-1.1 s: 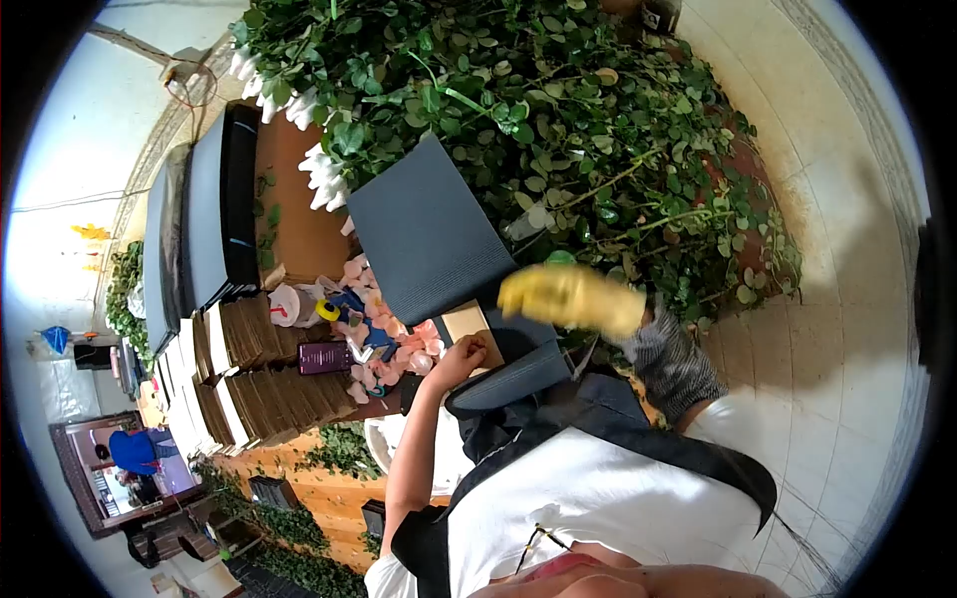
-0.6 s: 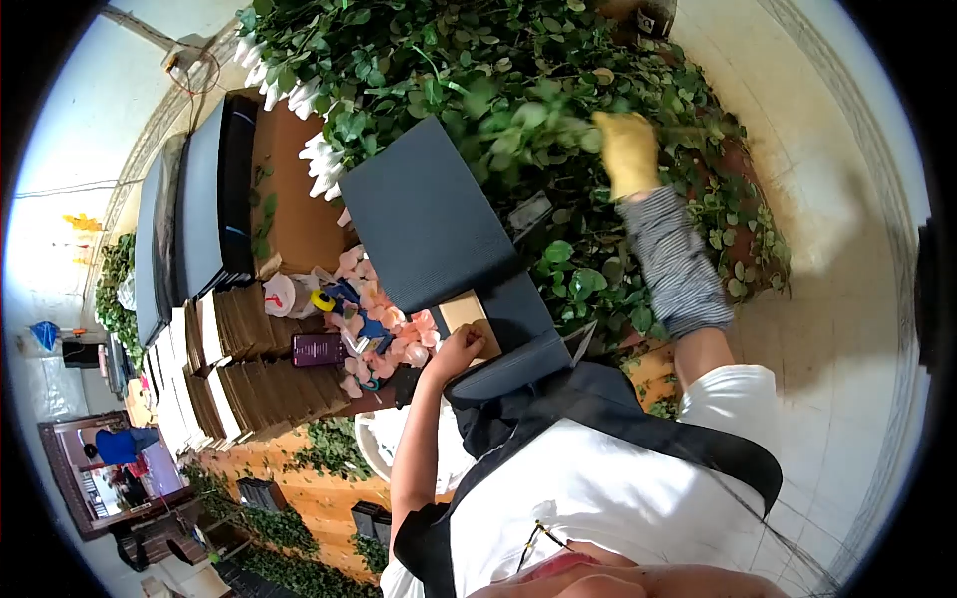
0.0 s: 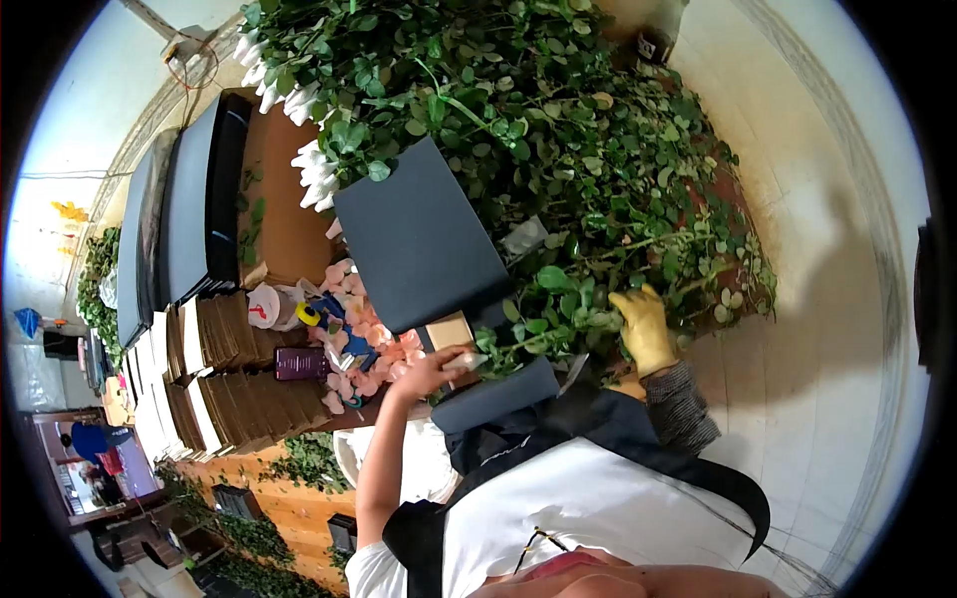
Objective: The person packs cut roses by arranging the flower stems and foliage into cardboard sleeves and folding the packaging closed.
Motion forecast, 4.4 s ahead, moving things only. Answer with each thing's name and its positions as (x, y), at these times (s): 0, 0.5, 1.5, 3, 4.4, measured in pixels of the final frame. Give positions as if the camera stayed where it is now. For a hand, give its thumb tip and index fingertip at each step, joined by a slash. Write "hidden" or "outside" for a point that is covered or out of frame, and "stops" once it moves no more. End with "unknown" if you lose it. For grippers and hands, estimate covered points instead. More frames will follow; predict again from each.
leafy rose with white-netted bud: (576, 318) (558, 323) (571, 330) (555, 334) (576, 324)
leafy rose with white-netted bud: hidden hidden (587, 139) (554, 297) (564, 289)
right hand: (623, 323)/(615, 302) (447, 224)/(423, 210) (589, 137)/(577, 127) (511, 192)/(498, 176) (658, 119)/(647, 89)

